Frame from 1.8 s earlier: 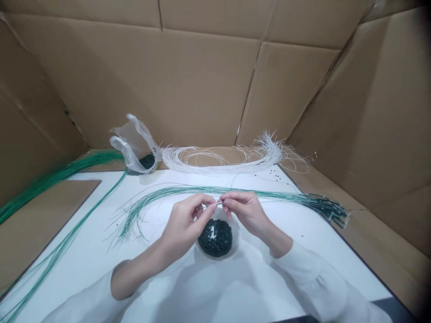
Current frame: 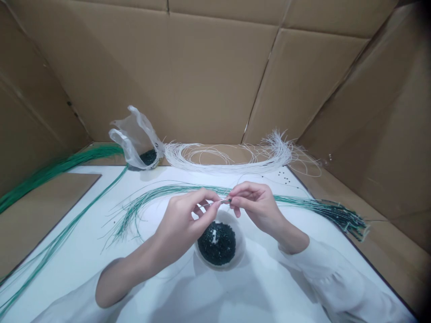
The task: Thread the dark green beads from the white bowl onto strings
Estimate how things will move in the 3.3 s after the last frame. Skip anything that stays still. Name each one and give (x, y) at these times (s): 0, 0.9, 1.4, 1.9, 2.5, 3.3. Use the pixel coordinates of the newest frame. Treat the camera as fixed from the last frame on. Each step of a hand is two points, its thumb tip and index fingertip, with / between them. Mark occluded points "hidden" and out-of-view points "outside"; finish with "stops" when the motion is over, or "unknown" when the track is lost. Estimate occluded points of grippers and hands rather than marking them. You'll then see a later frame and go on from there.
thin white string: (224, 202) (221, 200) (222, 200) (221, 207) (222, 206) (217, 208)
right hand: (231, 202)/(230, 196) (230, 206)/(226, 194) (229, 202)/(229, 193) (230, 207)/(229, 197) (227, 207)/(227, 200) (223, 211)/(220, 207)

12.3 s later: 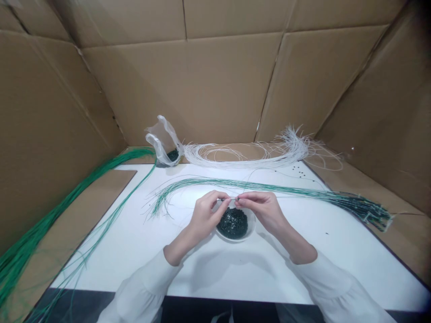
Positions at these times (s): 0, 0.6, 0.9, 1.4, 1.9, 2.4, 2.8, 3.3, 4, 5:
left hand: (229, 200)/(231, 202) (228, 200)/(231, 202) (228, 200)/(230, 202) (229, 201)/(231, 202) (229, 202)/(231, 203) (229, 202)/(231, 203) (230, 203)/(232, 204) (230, 203)/(233, 204) (231, 203)/(234, 205) (226, 203)/(226, 189)

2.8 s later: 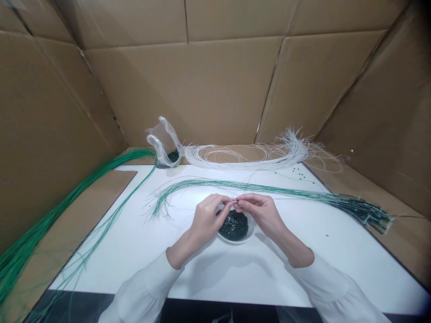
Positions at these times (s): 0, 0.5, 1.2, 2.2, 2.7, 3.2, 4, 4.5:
thin white string: (234, 201) (234, 201) (234, 201) (228, 199) (210, 193) (209, 195) (231, 200) (234, 202)
left hand: (230, 204)/(232, 205) (231, 205)/(234, 206) (231, 204)/(234, 206) (227, 204)/(227, 191) (210, 190)/(210, 180) (208, 184)/(212, 186) (229, 201)/(231, 206) (231, 203)/(233, 208)
right hand: (239, 203)/(237, 199) (239, 203)/(239, 196) (239, 202)/(239, 195) (239, 202)/(238, 194) (233, 217)/(229, 204) unknown

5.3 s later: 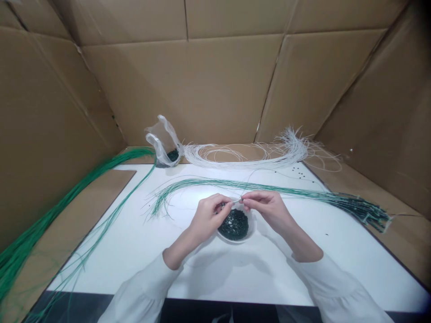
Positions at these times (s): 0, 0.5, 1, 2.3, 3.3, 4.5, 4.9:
thin white string: (235, 201) (235, 202) (235, 203) (227, 197) (229, 199) (232, 202) (232, 202)
dark green bead: (242, 198) (241, 198) (239, 200) (228, 197) hidden hidden hidden
left hand: (232, 203)/(235, 208) (232, 205)/(235, 209) (232, 205)/(237, 208) (226, 197)/(230, 203) (229, 200)/(228, 201) (232, 203)/(232, 206) (232, 204)/(232, 206)
right hand: (244, 203)/(241, 199) (243, 202)/(241, 199) (241, 204)/(239, 201) (237, 224)/(232, 220) (240, 204)/(236, 201) (241, 202)/(238, 198) (241, 204)/(238, 196)

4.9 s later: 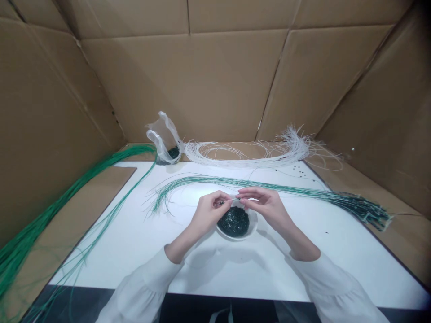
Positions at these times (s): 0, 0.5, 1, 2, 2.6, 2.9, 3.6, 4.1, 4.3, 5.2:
thin white string: (233, 199) (233, 200) (234, 200) (230, 198) (223, 196) (227, 196) (235, 198) stops
left hand: (233, 201)/(232, 203) (233, 201)/(233, 204) (232, 202)/(234, 204) (229, 197)/(233, 195) (221, 190)/(224, 196) (228, 195)/(227, 198) (233, 200)/(232, 204) stops
right hand: (242, 201)/(239, 193) (241, 200)/(239, 194) (240, 202)/(238, 195) (240, 205)/(236, 194) (237, 223)/(236, 231) (240, 211)/(233, 208) (246, 199)/(244, 196) (246, 198)/(241, 195) (246, 199)/(242, 195) (245, 200)/(245, 197)

